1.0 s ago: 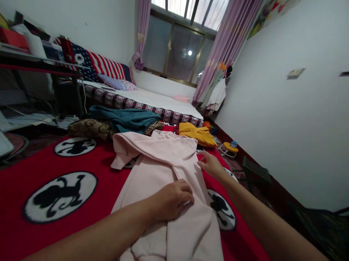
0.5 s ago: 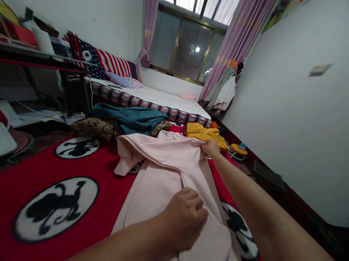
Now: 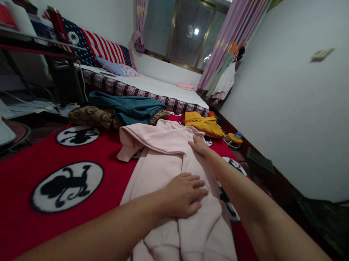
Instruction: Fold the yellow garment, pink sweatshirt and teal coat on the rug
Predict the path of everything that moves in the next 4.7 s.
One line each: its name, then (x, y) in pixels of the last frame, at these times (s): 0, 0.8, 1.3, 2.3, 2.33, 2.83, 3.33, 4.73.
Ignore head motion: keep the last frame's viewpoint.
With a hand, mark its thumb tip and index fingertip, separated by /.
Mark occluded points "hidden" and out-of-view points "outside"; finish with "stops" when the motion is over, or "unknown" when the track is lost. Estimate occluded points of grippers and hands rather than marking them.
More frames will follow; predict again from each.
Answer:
pink sweatshirt: (172, 178) (174, 201) (168, 186) (181, 206) (176, 201) (177, 204) (174, 200) (185, 178)
left hand: (201, 206)/(209, 194) (192, 177)/(189, 179) (167, 152)/(175, 146) (191, 186)/(185, 195) (188, 191)/(182, 202) (194, 201)/(202, 194) (199, 212)/(201, 203) (182, 161)/(186, 153)
right hand: (189, 141)/(191, 135) (217, 208)/(218, 223) (177, 157)/(177, 149) unknown

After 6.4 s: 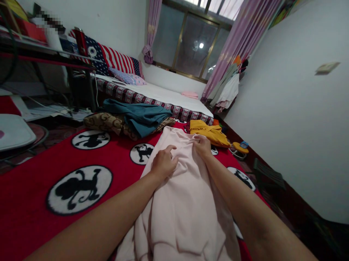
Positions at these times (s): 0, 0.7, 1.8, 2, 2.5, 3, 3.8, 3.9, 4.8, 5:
pink sweatshirt: (183, 188) (178, 200) (181, 201) (180, 198) (181, 198) (198, 155) (186, 181) (186, 182) (180, 173) (180, 173)
left hand: (175, 157)/(175, 148) (177, 157)/(179, 156) (181, 177)/(191, 171) (152, 178)/(167, 178) (138, 213)/(154, 221) (169, 145)/(164, 147) (149, 202)/(142, 203) (166, 188)/(158, 189) (159, 147)/(157, 140) (158, 147)/(159, 139)

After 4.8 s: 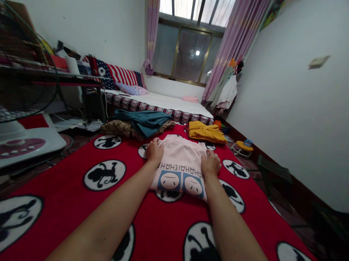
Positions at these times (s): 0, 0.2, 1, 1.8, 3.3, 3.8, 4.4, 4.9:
pink sweatshirt: (180, 165) (180, 166) (179, 164) (180, 165) (178, 166) (184, 149) stops
left hand: (161, 145)/(159, 139) (161, 145)/(161, 139) (159, 141)/(159, 139) (177, 148)/(170, 140) (163, 140)/(159, 139) (171, 122)/(166, 122) (160, 150)/(162, 152) (185, 158)/(184, 163)
right hand: (204, 155)/(208, 150) (203, 155)/(206, 149) (204, 152)/(203, 146) (187, 148)/(194, 145) (197, 146)/(204, 146) (207, 134)/(212, 132) (206, 157)/(204, 155) (192, 149)/(193, 153)

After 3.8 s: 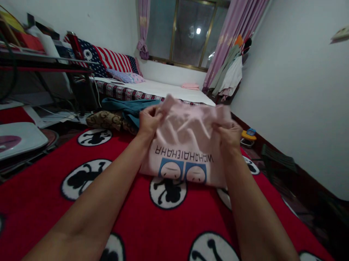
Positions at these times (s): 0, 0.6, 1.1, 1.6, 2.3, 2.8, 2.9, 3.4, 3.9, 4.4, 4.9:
left hand: (169, 111)/(162, 111) (157, 145)/(159, 148) (187, 155)/(186, 159) (184, 150)/(187, 145) (188, 145)/(186, 148) (187, 146)/(185, 148) (187, 146)/(186, 147) (188, 147)/(187, 144) (178, 147)/(179, 145) (174, 138)/(171, 134) (170, 137)/(165, 127)
right hand: (214, 125)/(220, 122) (211, 152)/(209, 149) (194, 143)/(195, 147) (193, 145)/(195, 148) (190, 144)/(192, 145) (190, 145)/(190, 145) (190, 145)/(190, 145) (190, 145)/(190, 146) (196, 147)/(193, 145) (198, 141)/(202, 139) (201, 143)/(209, 135)

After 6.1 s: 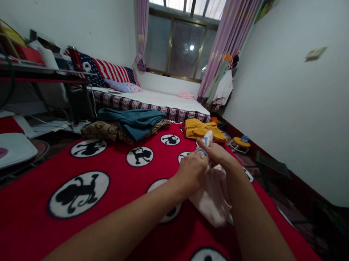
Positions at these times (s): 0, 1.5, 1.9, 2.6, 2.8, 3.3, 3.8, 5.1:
pink sweatshirt: (210, 185) hidden (202, 127) (207, 131) stops
teal coat: (135, 123) (135, 123) (135, 123) (135, 123) (135, 123) (135, 123) (134, 116) (141, 164)
left hand: (204, 169)/(206, 163) (171, 153)/(174, 154) (172, 153)/(174, 154) (171, 154)/(173, 153) (172, 158)/(176, 157) (144, 117)/(135, 108) (160, 130)/(160, 128) (129, 142)/(132, 147)

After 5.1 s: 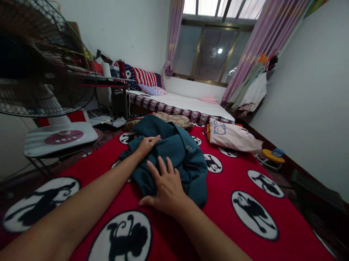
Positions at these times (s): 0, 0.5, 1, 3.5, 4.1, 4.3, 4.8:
teal coat: (169, 156) (168, 151) (210, 164) (190, 158) (198, 158) (199, 157) (194, 168)
left hand: (162, 137)/(162, 141) (166, 134)/(167, 138) (182, 156)/(180, 141) (151, 116)/(151, 114) (182, 142)/(187, 140) (190, 165)/(201, 145) (188, 220)/(193, 205)
right hand: (140, 200)/(151, 159) (173, 160)/(172, 163) (248, 163)/(262, 161) (235, 161)/(232, 162) (235, 161)/(232, 161) (236, 161)/(232, 161) (254, 162)/(244, 160)

